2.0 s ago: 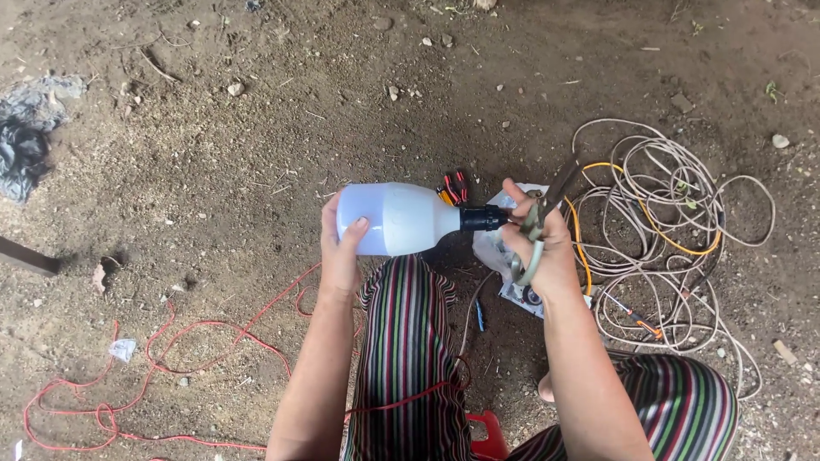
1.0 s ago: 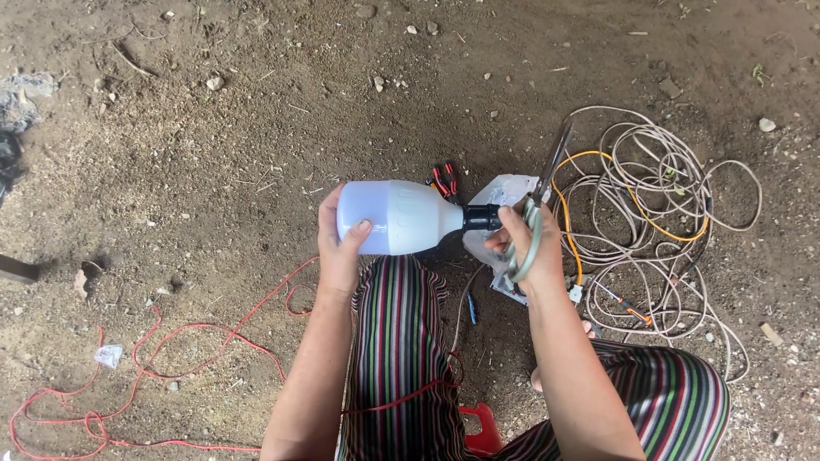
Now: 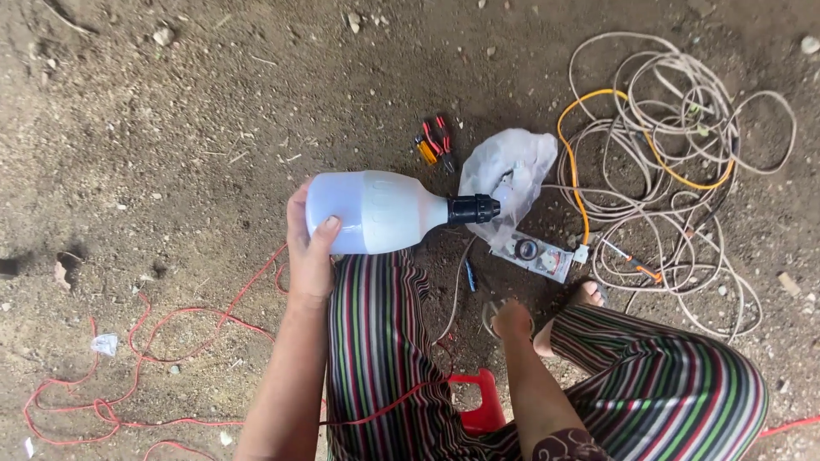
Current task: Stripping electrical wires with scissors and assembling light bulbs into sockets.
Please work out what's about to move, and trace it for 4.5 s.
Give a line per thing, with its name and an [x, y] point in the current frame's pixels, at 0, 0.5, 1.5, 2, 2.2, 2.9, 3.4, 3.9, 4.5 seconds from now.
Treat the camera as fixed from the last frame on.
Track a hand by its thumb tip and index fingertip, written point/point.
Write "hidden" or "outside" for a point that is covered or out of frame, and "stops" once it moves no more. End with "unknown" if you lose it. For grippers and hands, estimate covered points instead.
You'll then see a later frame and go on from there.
large white LED bulb: [373, 213] [389, 202] [557, 356] [583, 399] outside [539, 435] [504, 441] [492, 442] outside
black bulb socket: [465, 209] [479, 201] [674, 266] [680, 301] [713, 391] [649, 336] [627, 358] [612, 359] [523, 434]
black socket end cap: [489, 207] [504, 200] [721, 244] [716, 278] [760, 364] [687, 311] [662, 332] [654, 342] [546, 418]
scissors with pale green handles: [493, 310] [520, 329] stops
left hand: [335, 214]/[316, 186] [354, 206]/[328, 170] [476, 334]/[493, 284] [574, 436]/[539, 277] outside/[579, 358] [497, 459]/[555, 346] [467, 441]/[535, 345] [453, 437]/[528, 366] outside/[536, 443]
right hand: [498, 315]/[511, 307] [485, 241]/[488, 235] [669, 295]/[627, 271] [676, 333]/[620, 316] outside/[629, 397] [681, 381]/[693, 249] [685, 407]/[672, 244] [642, 376]/[615, 323] [550, 444]/[524, 427]

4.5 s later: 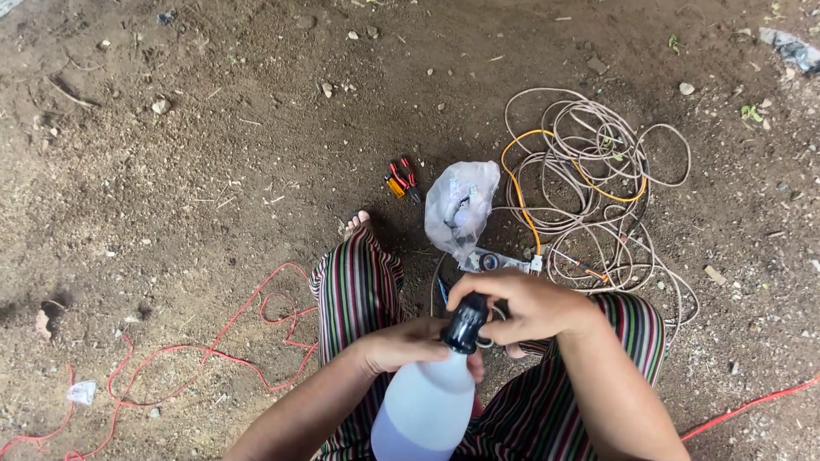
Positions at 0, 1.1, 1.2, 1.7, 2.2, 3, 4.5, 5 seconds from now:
large white LED bulb: [424, 411] [421, 358] [422, 353] [433, 332] [441, 311] [443, 290] [444, 254] [437, 270]
black bulb socket: [463, 330] [455, 266] [453, 263] [450, 267] [446, 266] [454, 257] [486, 243] [517, 233]
black socket end cap: [474, 307] [470, 244] [471, 240] [475, 244] [486, 255] [488, 263] [507, 258] [524, 257]
left hand: [449, 358]/[479, 351] [451, 297]/[464, 282] [448, 294]/[461, 276] [453, 301]/[462, 270] [459, 297]/[458, 255] [461, 279]/[451, 237] [461, 260]/[458, 232] [390, 202]/[407, 199]
right hand: [481, 330]/[458, 313] [471, 265]/[448, 247] [463, 263]/[443, 228] [471, 272]/[447, 228] [487, 262]/[460, 228] [454, 273]/[454, 242] [512, 233]/[483, 214] [544, 220]/[515, 213]

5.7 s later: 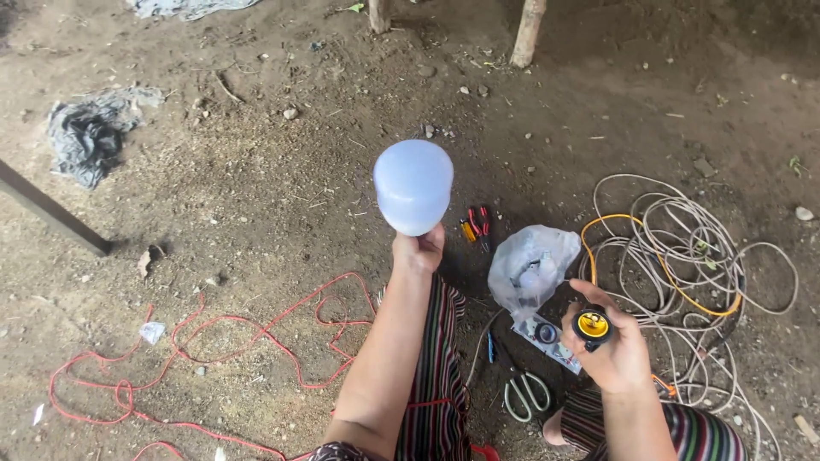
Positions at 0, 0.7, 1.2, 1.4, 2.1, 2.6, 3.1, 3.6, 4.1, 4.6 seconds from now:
large white LED bulb: [414, 188] [421, 161] [504, 201] [512, 197] [502, 210] [509, 206] [495, 192] [483, 180] stops
black bulb socket: [592, 325] [604, 312] [652, 274] [619, 291] [574, 294] [550, 317] [534, 261] [478, 262] [477, 271] [479, 270]
black socket end cap: [591, 344] [601, 332] [649, 298] [602, 307] [560, 305] [549, 327] [530, 309] [496, 276] [514, 290] [494, 280]
left hand: [406, 210]/[419, 212] [386, 203]/[406, 219] [432, 204]/[436, 223] [452, 225]/[447, 234] [448, 230]/[444, 241] [459, 230]/[456, 235] [459, 230]/[458, 223] [458, 228]/[467, 237] stops
right hand: [609, 311]/[574, 283] [630, 301]/[592, 279] [683, 269]/[656, 252] [646, 286]/[611, 275] [596, 287]/[573, 276] [561, 311]/[559, 310] [524, 271]/[544, 256] [471, 264]/[490, 245] [510, 301]/[515, 268] [496, 290]/[490, 262]

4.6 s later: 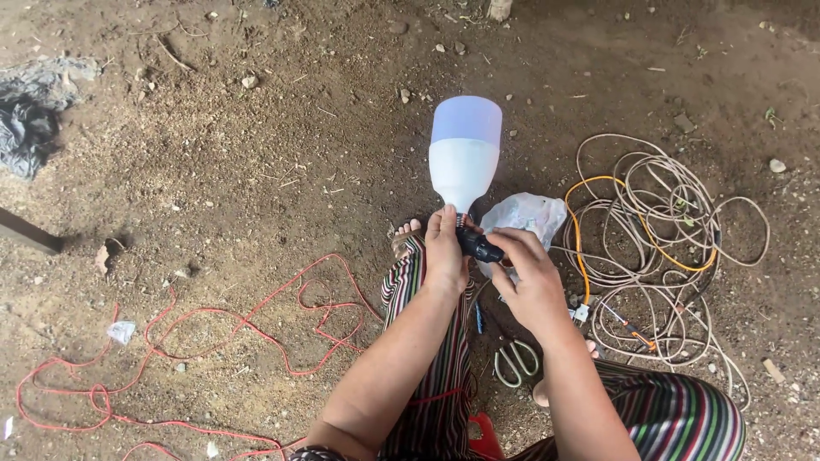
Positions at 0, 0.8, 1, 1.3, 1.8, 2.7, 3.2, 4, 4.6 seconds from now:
large white LED bulb: [464, 151] [483, 144] stops
right hand: [493, 263]/[486, 235] [481, 255]/[491, 253] [474, 264]/[492, 243] [479, 261]/[486, 232] [484, 261]/[483, 235] [483, 261]/[479, 239] [480, 258]/[490, 242] [480, 261]/[493, 240] [474, 264]/[483, 232]

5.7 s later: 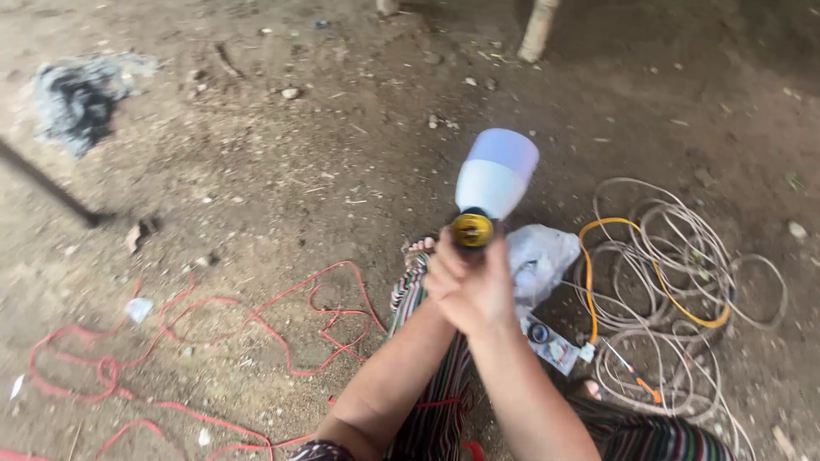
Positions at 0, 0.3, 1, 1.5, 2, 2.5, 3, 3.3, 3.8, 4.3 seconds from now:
large white LED bulb: [496, 174] [501, 187] [508, 195] [514, 192] [513, 196] [558, 210] [526, 257] [499, 254] [455, 248] [461, 258]
black bulb socket: [471, 232] [278, 305] [333, 284] [339, 290] [366, 290] [380, 291] [395, 307] [511, 318] [546, 301] [504, 262]
black socket end cap: hidden hidden [352, 293] [360, 285] [387, 283] [401, 286] [412, 293] [522, 298] hidden hidden
left hand: [464, 219]/[469, 227] [475, 232]/[478, 230] [480, 235]/[485, 241] [480, 230]/[486, 244] [490, 232]/[493, 247] [502, 243]/[498, 235] [513, 255]/[494, 242] [480, 235]/[470, 225] [398, 195]/[421, 200] [418, 200]/[437, 206]
right hand: [503, 221]/[456, 243] [314, 301]/[284, 320] [369, 271]/[346, 313] [379, 272]/[362, 314] [407, 263]/[397, 315] [422, 269]/[408, 320] [427, 285]/[392, 293] [546, 312]/[498, 301] [569, 294]/[541, 295] [502, 257]/[503, 255]

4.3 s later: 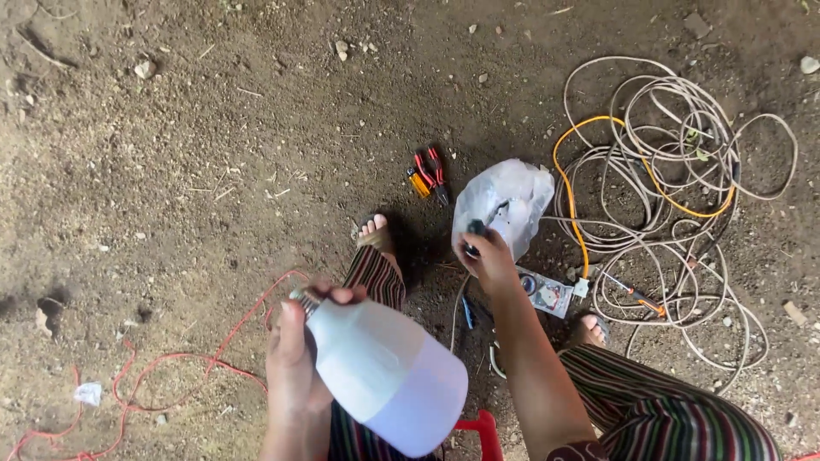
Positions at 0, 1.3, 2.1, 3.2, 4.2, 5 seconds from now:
large white LED bulb: [386, 373] [400, 407] [437, 444] outside outside outside
black bulb socket: [474, 238] [532, 216] [294, 405] [427, 341] outside outside
black socket end cap: hidden hidden [273, 383] [420, 316] outside outside
small white LED bulb: hidden [490, 197] [217, 436] [368, 366] outside outside
left hand: [293, 302]/[330, 288] [318, 342]/[337, 322] [354, 371]/[373, 362] [349, 380]/[360, 319] outside/[323, 457] outside/[334, 449]
right hand: [469, 236]/[472, 227] [526, 193]/[524, 170] [233, 437]/[182, 328] [384, 340]/[374, 303] outside outside/[367, 418]

